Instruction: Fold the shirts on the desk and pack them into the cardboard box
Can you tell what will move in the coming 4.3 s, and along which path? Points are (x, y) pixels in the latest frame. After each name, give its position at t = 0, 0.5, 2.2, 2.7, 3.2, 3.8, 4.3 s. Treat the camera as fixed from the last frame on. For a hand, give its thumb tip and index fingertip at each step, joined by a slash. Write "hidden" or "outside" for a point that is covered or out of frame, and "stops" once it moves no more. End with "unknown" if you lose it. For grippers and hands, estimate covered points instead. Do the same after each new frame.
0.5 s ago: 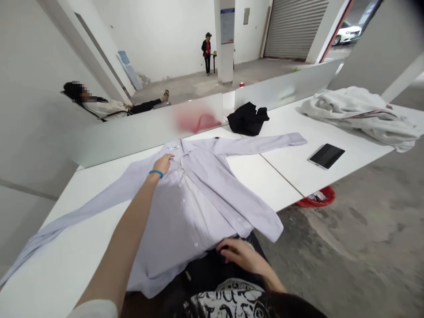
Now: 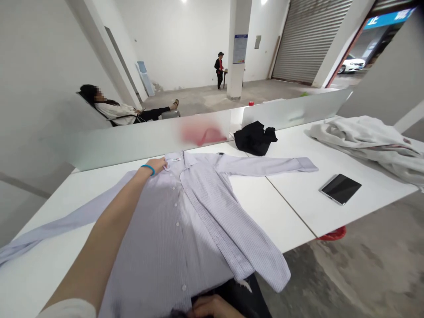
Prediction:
light purple striped button-up shirt: (180, 223) (183, 222) (179, 232) (181, 225) (176, 223) (180, 225) (176, 229)
left hand: (163, 168)/(166, 169) (178, 168)/(178, 167) (177, 170)/(174, 171) (176, 169)/(174, 172) (176, 171)/(172, 169) (183, 184)/(181, 176) (131, 243)/(131, 236)

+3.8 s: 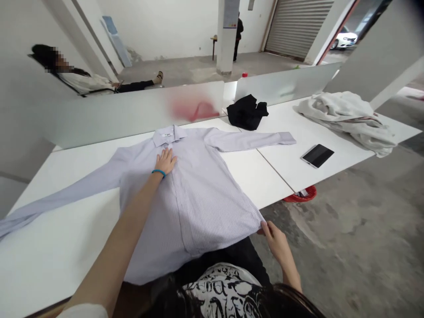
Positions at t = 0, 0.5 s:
left hand: (177, 158)/(175, 152) (134, 210)/(133, 204)
right hand: (263, 224)/(262, 231) (196, 183)/(192, 179)

